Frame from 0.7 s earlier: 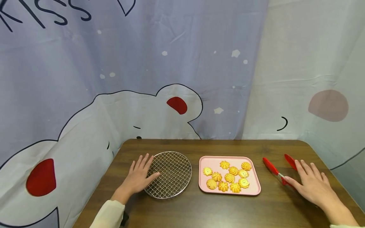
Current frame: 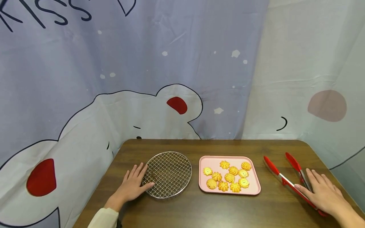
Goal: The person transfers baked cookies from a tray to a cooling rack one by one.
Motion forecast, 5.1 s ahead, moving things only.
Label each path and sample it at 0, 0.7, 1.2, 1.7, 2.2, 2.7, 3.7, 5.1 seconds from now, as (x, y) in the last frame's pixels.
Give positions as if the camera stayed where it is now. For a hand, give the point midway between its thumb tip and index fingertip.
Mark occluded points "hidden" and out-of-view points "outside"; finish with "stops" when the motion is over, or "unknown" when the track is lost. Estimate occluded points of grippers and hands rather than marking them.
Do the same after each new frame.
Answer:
red-tipped metal tongs: (294, 178) (294, 177) (294, 177) (293, 176) (291, 175) (285, 170) (280, 166) (263, 173)
right hand: (298, 173) (298, 184) (296, 190) (296, 190) (294, 186) (293, 182) (290, 172) (268, 180)

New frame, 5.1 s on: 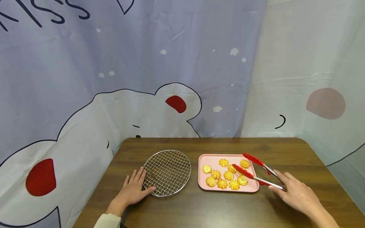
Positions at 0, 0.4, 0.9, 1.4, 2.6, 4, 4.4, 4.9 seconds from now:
red-tipped metal tongs: (261, 172) (256, 173) (247, 173) (240, 173) (229, 174) (225, 171) (224, 170) (222, 166)
right hand: (267, 178) (261, 179) (253, 177) (246, 177) (235, 176) (229, 171) (229, 171) (229, 168)

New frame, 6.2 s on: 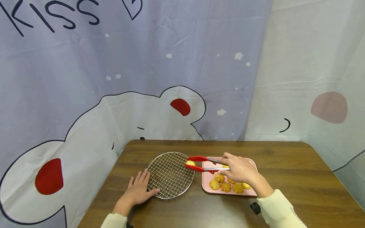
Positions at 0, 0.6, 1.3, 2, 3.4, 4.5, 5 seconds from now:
red-tipped metal tongs: (208, 165) (201, 162) (193, 160) (189, 157) (198, 156) (223, 160) (234, 164)
pale yellow round cookie: (190, 163) (184, 161) (178, 158) stops
right hand: (214, 165) (206, 162) (198, 159) (193, 157) (203, 157) (229, 161) (239, 167)

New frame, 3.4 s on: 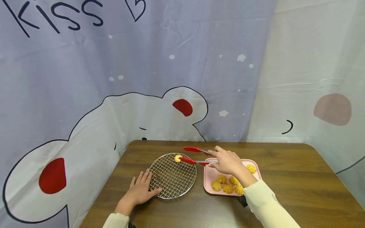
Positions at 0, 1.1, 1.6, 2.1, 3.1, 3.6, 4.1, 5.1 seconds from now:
red-tipped metal tongs: (200, 157) (225, 161) (236, 165) (244, 170) (247, 170) (247, 170) (247, 170) (243, 168)
right hand: (205, 158) (231, 163) (242, 168) (250, 173) (253, 173) (253, 173) (252, 173) (249, 170)

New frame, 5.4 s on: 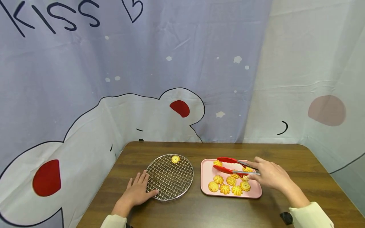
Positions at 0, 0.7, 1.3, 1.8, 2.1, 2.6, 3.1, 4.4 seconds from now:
red-tipped metal tongs: (237, 167) (227, 165) (218, 164) (210, 163) (205, 163) (201, 163) (198, 162) (211, 162)
golden star-shaped cookie: (218, 164) (209, 162) (200, 162) (192, 163) (188, 163) (184, 163) stops
right hand: (242, 169) (234, 166) (224, 165) (215, 164) (210, 164) (205, 163) (202, 163) (216, 163)

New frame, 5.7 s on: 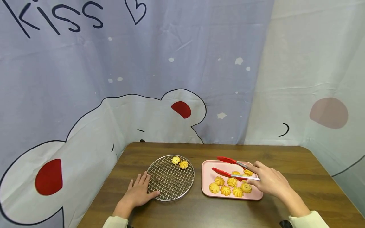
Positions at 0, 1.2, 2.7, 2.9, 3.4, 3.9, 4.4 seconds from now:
red-tipped metal tongs: (236, 170) (259, 177) (268, 173) stops
right hand: (241, 173) (267, 181) (273, 176) (272, 175) stops

